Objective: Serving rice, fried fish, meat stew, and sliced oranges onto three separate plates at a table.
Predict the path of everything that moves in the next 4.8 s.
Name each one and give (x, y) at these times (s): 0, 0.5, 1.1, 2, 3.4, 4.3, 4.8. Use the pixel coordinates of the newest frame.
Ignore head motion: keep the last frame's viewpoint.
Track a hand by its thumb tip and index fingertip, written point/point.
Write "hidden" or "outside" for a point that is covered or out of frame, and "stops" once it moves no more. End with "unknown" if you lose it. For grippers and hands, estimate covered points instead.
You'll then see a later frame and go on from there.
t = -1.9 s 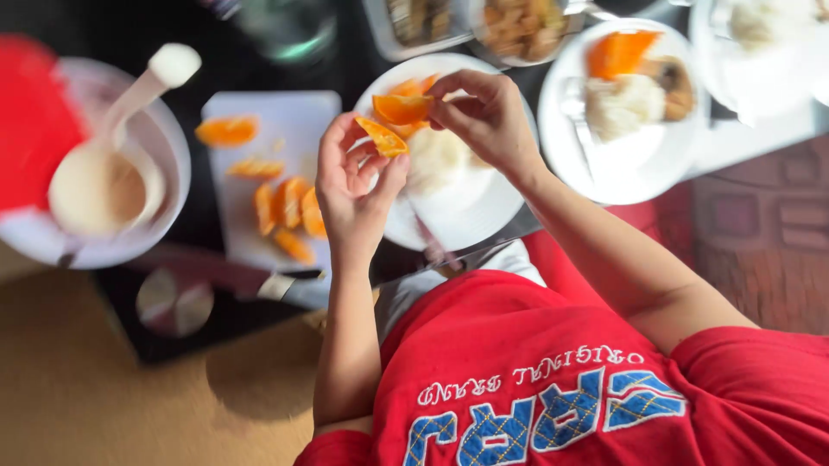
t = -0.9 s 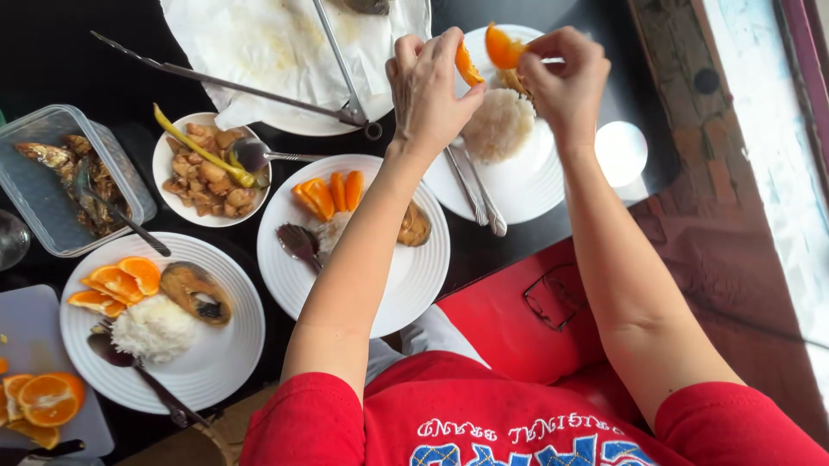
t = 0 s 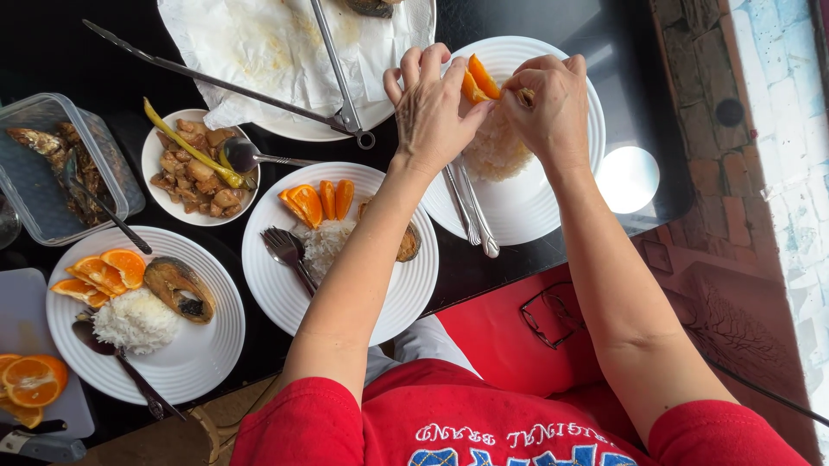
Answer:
orange wedge: (471, 88) (475, 92) (451, 116) stops
orange wedge: (483, 76) (471, 105) stops
metal tongs: (272, 93) (272, 93) (285, 99) (302, 107) (573, 247) (583, 298) (426, 255)
fried fish piece: (523, 96) (523, 96) (523, 96) (523, 96) (503, 127) (528, 163) (528, 163)
left hand: (489, 107)/(463, 62) (497, 95)/(481, 62) (444, 161)/(448, 163) (238, 300)/(241, 297) (444, 199)/(450, 193) (449, 205)/(456, 200) (377, 225)/(374, 221)
right hand: (508, 91)/(509, 83) (566, 95)/(557, 83) (492, 226)/(496, 207) (322, 129)/(358, 64) (602, 319)/(623, 289) (595, 368)/(633, 340) (486, 340)/(490, 319)

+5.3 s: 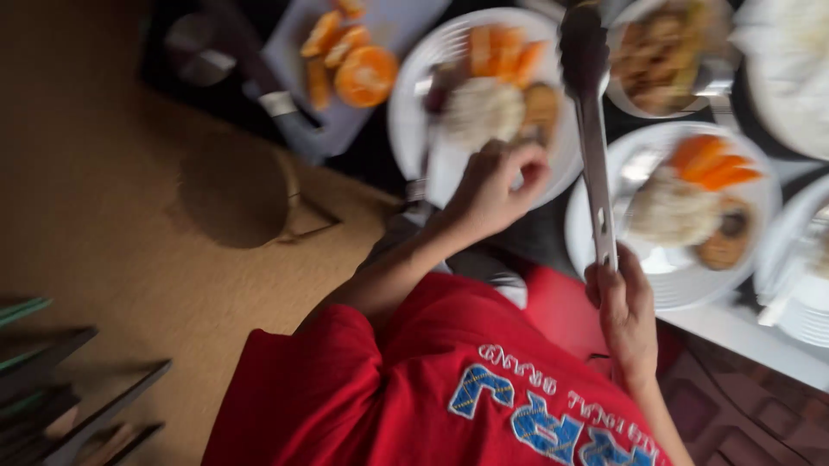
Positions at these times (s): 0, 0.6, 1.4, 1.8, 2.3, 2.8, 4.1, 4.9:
thin orange wedge: (317, 84) (358, 92) (523, 138) outside outside outside hidden hidden
orange wedge: (320, 35) (320, 35) (320, 35) (320, 35) (320, 35) (320, 35) (320, 35) (500, 154)
metal tongs: (593, 162) (463, 116) (601, 153) outside outside outside (588, 185) (627, 206)
left hand: (544, 174)/(539, 171) (375, 125)/(354, 103) (497, 148)/(495, 137) (817, 168)/(818, 161) outside outside (392, 123)/(371, 101) (464, 154)/(460, 145)
right hand: (607, 266)/(597, 245) (497, 210)/(497, 193) (582, 268)/(585, 245) (763, 376)/(761, 351) outside/(824, 387) outside/(826, 385) (591, 299)/(578, 275) (608, 319)/(605, 294)

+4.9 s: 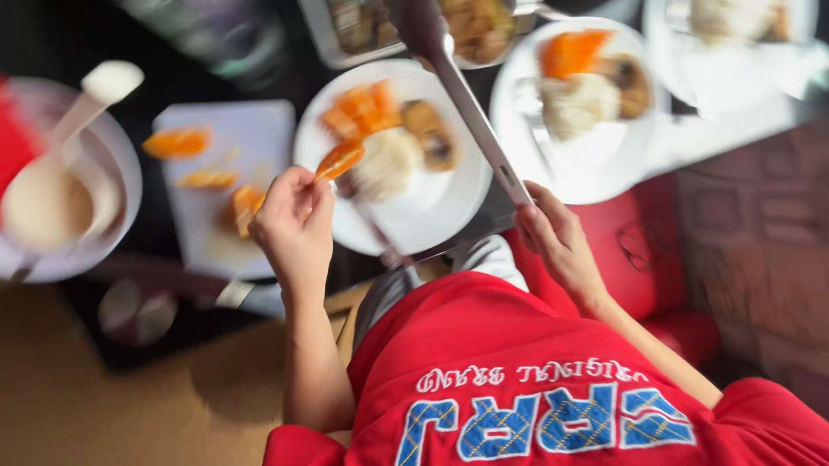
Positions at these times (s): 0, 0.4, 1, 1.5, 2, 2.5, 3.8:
orange wedge: (339, 160) (631, 8) outside outside outside outside hidden
metal tongs: (473, 114) (687, 89) (801, 73) (795, 60) (779, 31) (569, 126) (264, 209)
left hand: (320, 181)/(311, 176) (595, 1)/outside outside outside outside (502, 166)/(499, 155) (326, 241)/(256, 240)
right hand: (530, 208)/(518, 189) (678, 193)/(658, 180) (797, 166)/(761, 160) (797, 156)/(759, 147) (785, 141)/(746, 130) (617, 223)/(595, 220) (338, 237)/(324, 202)

